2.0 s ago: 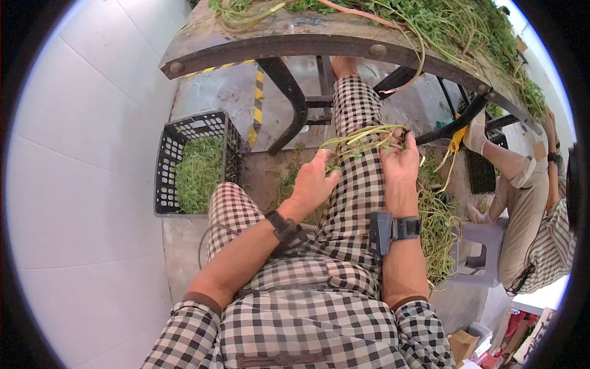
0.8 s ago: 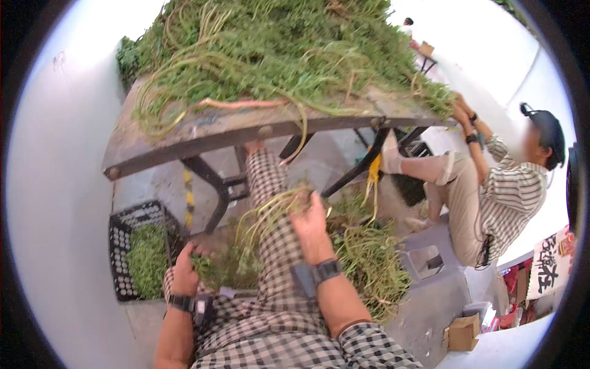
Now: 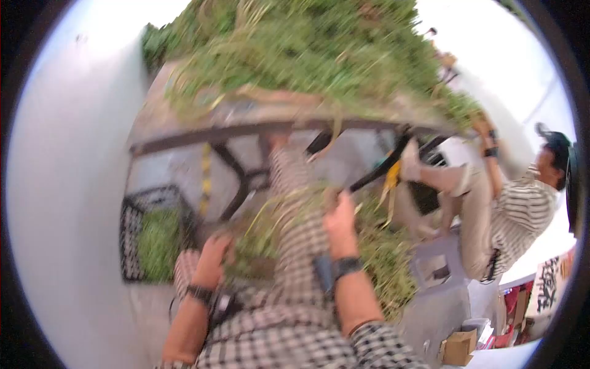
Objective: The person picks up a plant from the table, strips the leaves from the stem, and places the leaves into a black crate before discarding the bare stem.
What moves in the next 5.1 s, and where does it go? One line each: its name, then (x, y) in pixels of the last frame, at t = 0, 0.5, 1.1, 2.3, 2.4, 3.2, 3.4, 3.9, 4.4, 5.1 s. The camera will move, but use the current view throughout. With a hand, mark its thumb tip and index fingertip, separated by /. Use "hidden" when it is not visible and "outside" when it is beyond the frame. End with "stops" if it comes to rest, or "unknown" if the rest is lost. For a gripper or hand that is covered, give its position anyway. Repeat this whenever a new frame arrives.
long-stemmed green plant: (302, 198) (300, 200) (303, 202) (313, 202) (313, 202) (309, 201) (309, 202) (315, 201) (276, 206) (284, 209)
handful of plucked leaves: hidden hidden (265, 255) (219, 264) (224, 263) (265, 253) (259, 250) (240, 252) (252, 243) (254, 252)
left hand: (228, 252)/(231, 237) (251, 226)/(253, 224) (269, 237)/(270, 237) (221, 242)/(224, 238) (229, 242)/(234, 239) (266, 228)/(267, 227) (256, 230)/(259, 229) (236, 227)/(239, 226) (255, 219)/(260, 223) (244, 223)/(248, 222)
right hand: (342, 189)/(335, 184) (343, 189)/(339, 184) (345, 187)/(341, 182) (347, 187)/(341, 182) (348, 187)/(341, 182) (348, 188)/(341, 183) (349, 189)/(342, 184) (352, 186)/(341, 182) (265, 201)/(263, 201) (288, 188)/(287, 192)

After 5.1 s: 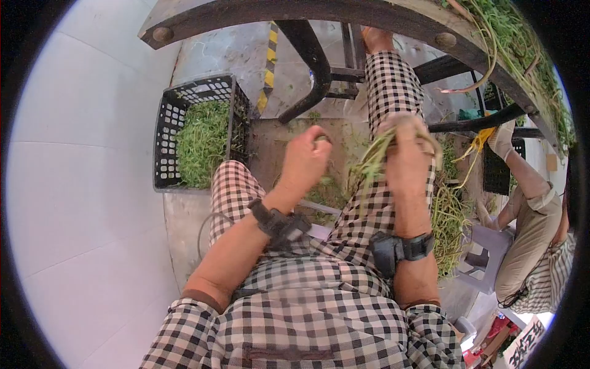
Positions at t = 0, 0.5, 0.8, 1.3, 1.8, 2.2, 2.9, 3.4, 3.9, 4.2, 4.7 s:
long-stemmed green plant: (387, 148) (393, 147) (390, 144) (390, 141) (384, 134) (404, 142) (410, 146) (419, 161) (418, 160) (402, 156) (410, 157)
handful of plucked leaves: (324, 189) (335, 194) (327, 194) (319, 185) (309, 175) (330, 208) (324, 200) (354, 235) (364, 236) (303, 197) (304, 214)
left hand: (320, 146)/(325, 144) (346, 176)/(347, 159) (338, 169)/(343, 156) (347, 145)/(349, 138) (314, 138)/(317, 134) (341, 179)/(341, 167) (315, 157)/(320, 158) (383, 200)/(377, 188) (392, 201)/(390, 189) (326, 179)/(325, 170) (376, 186)/(374, 174)
right hand: (402, 120)/(395, 124) (428, 115)/(418, 113) (433, 113)/(420, 108) (358, 133)/(339, 112) (428, 112)/(414, 103) (452, 130)/(439, 117) (461, 145)/(449, 132) (455, 142)/(445, 131) (456, 143)/(446, 134) (456, 143)/(444, 134) (453, 142)/(439, 132)

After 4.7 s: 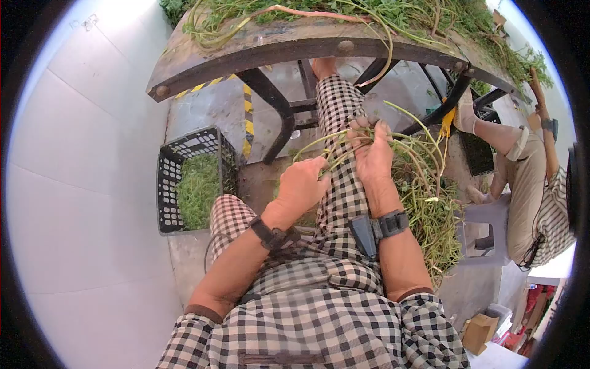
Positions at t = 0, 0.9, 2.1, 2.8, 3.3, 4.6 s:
long-stemmed green plant: (348, 145) (350, 143) (350, 148) (345, 149) (343, 147) (356, 122)
handful of plucked leaves: (265, 196) (274, 220) (307, 228) (300, 224) (301, 216) (219, 209)
left hand: (327, 175)/(324, 167) (273, 171)/(275, 174) (320, 208)/(322, 204) (310, 200)/(314, 202) (299, 188)/(306, 190) (206, 157)/(217, 172)
right hand: (382, 120)/(369, 119) (395, 126)/(384, 120) (391, 125)/(381, 121) (391, 126)/(381, 122) (388, 126)/(378, 123) (391, 127)/(385, 133)

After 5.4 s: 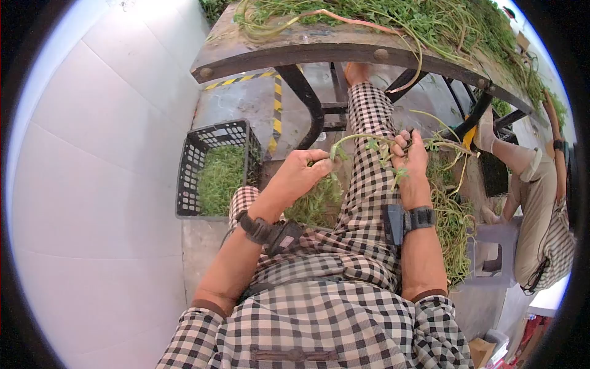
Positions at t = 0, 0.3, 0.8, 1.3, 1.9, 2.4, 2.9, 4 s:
long-stemmed green plant: (383, 145) (379, 148) (383, 146) (383, 150) (394, 144) (453, 162) hidden hidden
handful of plucked leaves: (313, 198) (315, 199) (291, 186) (318, 214) (277, 180) (271, 176) (285, 174) (211, 171)
left hand: (330, 165)/(332, 166) (321, 166)/(326, 169) (276, 143)/(279, 150) (336, 172)/(343, 178) (271, 159)/(273, 148) (271, 172)/(265, 147) (284, 163)/(284, 145) (205, 171)/(199, 154)
right hand: (418, 129)/(408, 134) (416, 129)/(408, 133) (419, 132)/(412, 135) (417, 129)/(411, 130) (423, 134)/(414, 134) (468, 141)/(462, 138) (469, 248)/(481, 241) (455, 167)/(454, 163)

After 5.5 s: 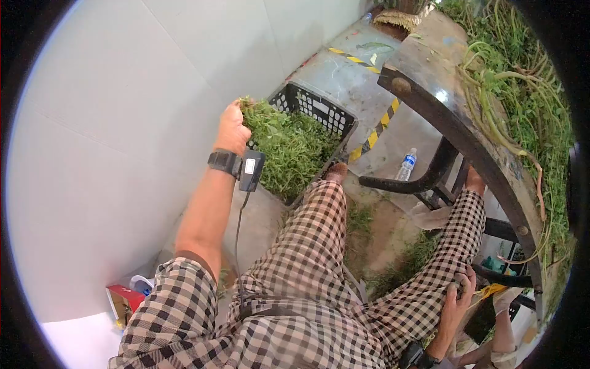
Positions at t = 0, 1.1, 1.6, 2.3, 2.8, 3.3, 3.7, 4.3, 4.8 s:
tangled bunch of leafy stems: (502, 101) (502, 101) (502, 101) (502, 101) (502, 101) (502, 101) (502, 101) (502, 101) (531, 111)
left hand: (241, 97)/(248, 96) (340, 212)/(345, 215) (342, 221)/(347, 226) (320, 232)/(326, 236) (320, 241)/(326, 243) (337, 250)/(341, 258) (354, 253)/(360, 256) (437, 204)/(435, 208) (519, 99)/(514, 85)
right hand: (455, 284)/(460, 275) (459, 284)/(465, 268) (468, 287)/(471, 276) (457, 298)/(442, 289) (460, 307)/(451, 294) (457, 344)/(449, 331) (455, 363)/(449, 349) (504, 343)/(502, 328) (562, 235)/(549, 200)

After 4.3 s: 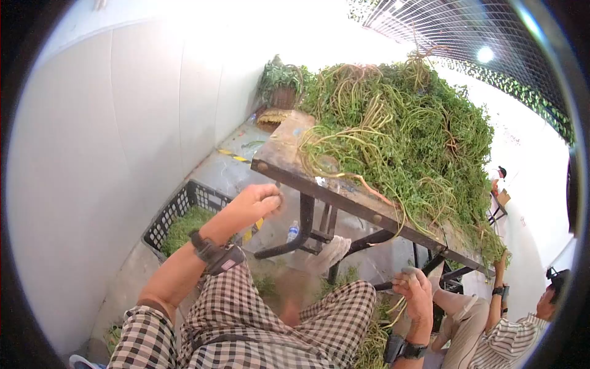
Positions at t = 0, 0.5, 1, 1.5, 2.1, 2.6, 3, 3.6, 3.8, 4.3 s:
tangled bunch of leafy stems: (339, 150) (351, 149) (356, 157) (359, 159) (348, 159) (343, 158) (339, 157) (336, 157) (336, 157) (341, 158)
left hand: (278, 201)/(281, 207) (332, 145)/(331, 139) (344, 166)/(342, 164) (342, 154)/(342, 145) (317, 145)/(315, 145) (326, 145)/(330, 140) (326, 146)/(332, 139) (323, 143)/(328, 140) (328, 151)/(330, 147) (330, 154)/(337, 154)
right hand: (412, 273)/(404, 271) (371, 183)/(359, 179) (379, 140)/(366, 137) (374, 145)/(365, 149) (356, 147)/(349, 157) (347, 150)/(341, 152) (347, 151)/(341, 154) (344, 150)/(335, 154) (344, 151)/(337, 154) (357, 150)/(352, 148)

